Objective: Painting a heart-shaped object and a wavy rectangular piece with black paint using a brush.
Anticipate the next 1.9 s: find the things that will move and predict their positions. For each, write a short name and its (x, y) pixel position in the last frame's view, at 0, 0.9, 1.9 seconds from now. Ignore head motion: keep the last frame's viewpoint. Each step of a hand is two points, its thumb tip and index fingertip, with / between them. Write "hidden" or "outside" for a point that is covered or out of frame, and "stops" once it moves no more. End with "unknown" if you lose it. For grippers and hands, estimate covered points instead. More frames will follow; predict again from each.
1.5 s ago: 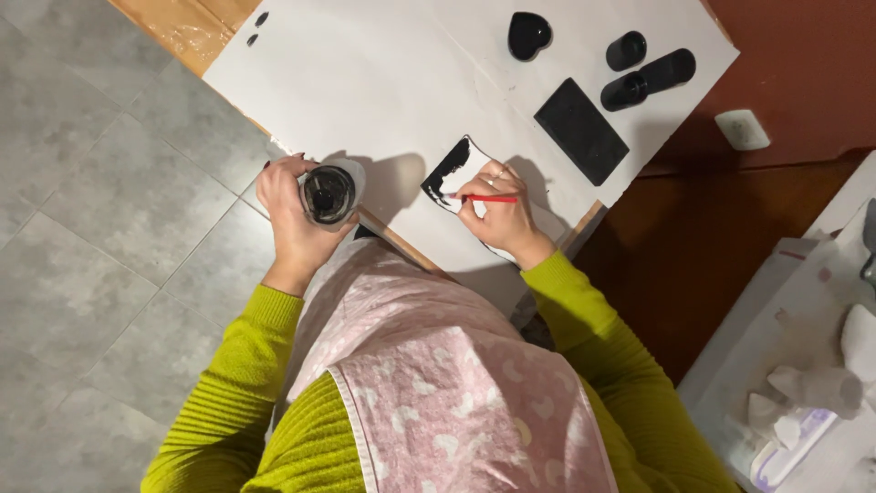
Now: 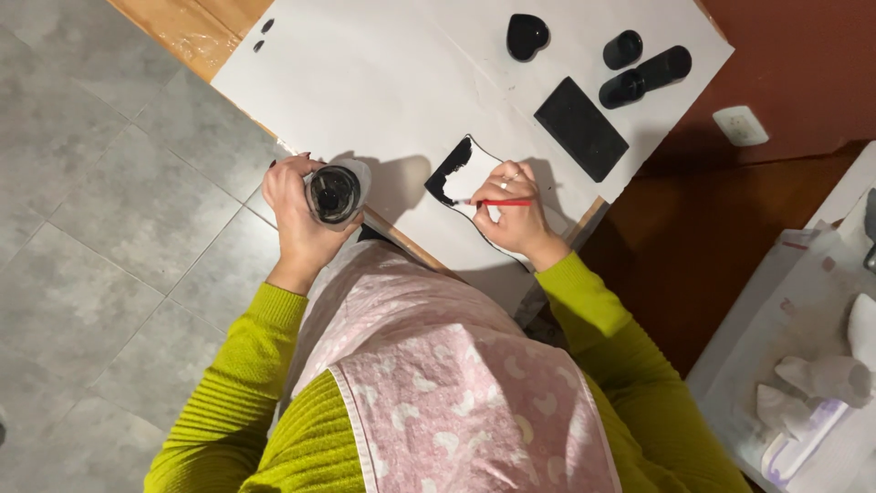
red-handled paintbrush: (495, 203) (507, 205) (475, 260)
plastic cup of black paint: (335, 192) (338, 193) (412, 207)
left hand: (357, 208)/(322, 168) (359, 210)/(323, 169) (425, 216)/(393, 169)
right hand: (478, 205)/(475, 206) (490, 208)/(487, 209) (453, 239)/(442, 236)

